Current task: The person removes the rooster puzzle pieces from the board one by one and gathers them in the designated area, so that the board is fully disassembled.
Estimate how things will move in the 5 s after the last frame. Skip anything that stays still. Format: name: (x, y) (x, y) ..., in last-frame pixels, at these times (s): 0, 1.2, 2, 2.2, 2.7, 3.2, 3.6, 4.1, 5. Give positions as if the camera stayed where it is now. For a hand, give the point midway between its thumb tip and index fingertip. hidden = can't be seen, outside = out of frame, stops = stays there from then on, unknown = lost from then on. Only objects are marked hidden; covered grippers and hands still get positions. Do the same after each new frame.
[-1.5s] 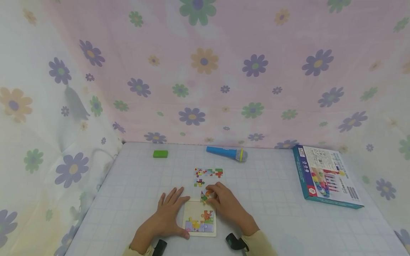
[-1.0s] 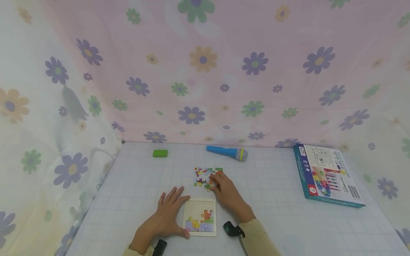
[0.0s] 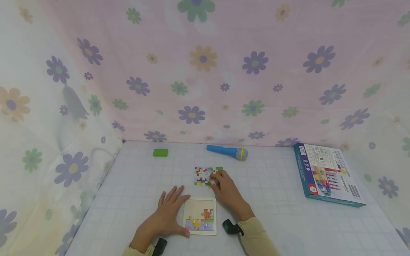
right hand: (215, 182) (215, 186) (209, 214) (209, 217) (209, 220) (209, 221) (209, 220) (211, 219) (212, 213)

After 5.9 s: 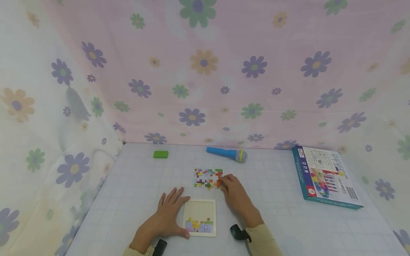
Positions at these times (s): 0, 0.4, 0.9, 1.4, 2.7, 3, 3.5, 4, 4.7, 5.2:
right hand: (223, 185) (224, 184) (225, 183) (225, 183) (222, 189) (207, 205) (195, 226) (193, 228) stops

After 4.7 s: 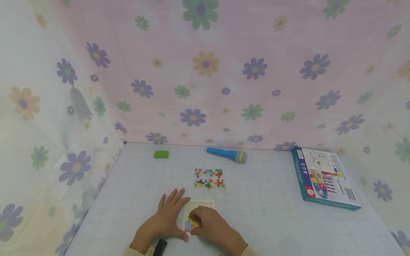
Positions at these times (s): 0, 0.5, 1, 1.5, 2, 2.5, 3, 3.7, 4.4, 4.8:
purple corner puzzle piece with yellow patch: (190, 225) (190, 225) (190, 225) (196, 204) (199, 195) stops
square wooden puzzle board: (199, 218) (199, 218) (199, 218) (199, 221) (199, 224) stops
right hand: (193, 228) (193, 229) (193, 228) (199, 207) (202, 198) (201, 195) (201, 195) (201, 195) (202, 197) (202, 207)

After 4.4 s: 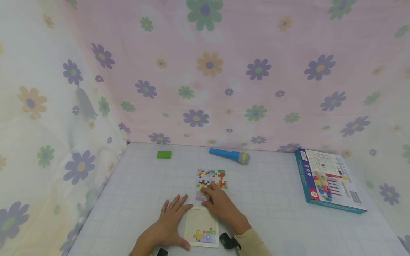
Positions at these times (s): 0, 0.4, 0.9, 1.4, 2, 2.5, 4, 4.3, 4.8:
yellow and purple puzzle piece: (201, 236) (201, 236) (201, 236) (199, 237) (199, 237) (199, 236) (201, 231) (206, 215) (210, 201)
right hand: (205, 198) (205, 208) (203, 238) (202, 242) (204, 242) (203, 241) (204, 232) (209, 217) (214, 203)

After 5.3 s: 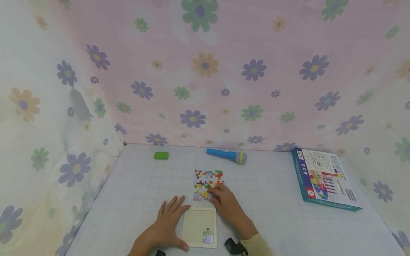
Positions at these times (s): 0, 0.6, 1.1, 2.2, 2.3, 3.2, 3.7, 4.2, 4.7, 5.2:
right hand: (212, 197) (213, 195) (213, 196) (214, 197) (214, 197) (210, 220) (208, 241) stops

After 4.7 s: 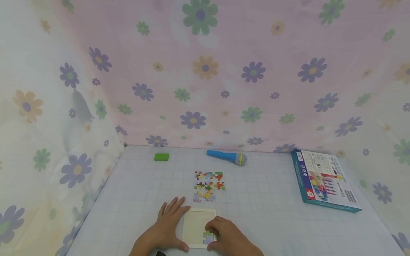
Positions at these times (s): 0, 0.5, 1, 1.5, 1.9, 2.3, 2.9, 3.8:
purple corner puzzle piece with green stripe: (208, 238) (208, 238) (206, 241) (208, 231) (219, 208) (221, 197) stops
right hand: (209, 242) (210, 242) (207, 244) (209, 233) (222, 210) (225, 199) stops

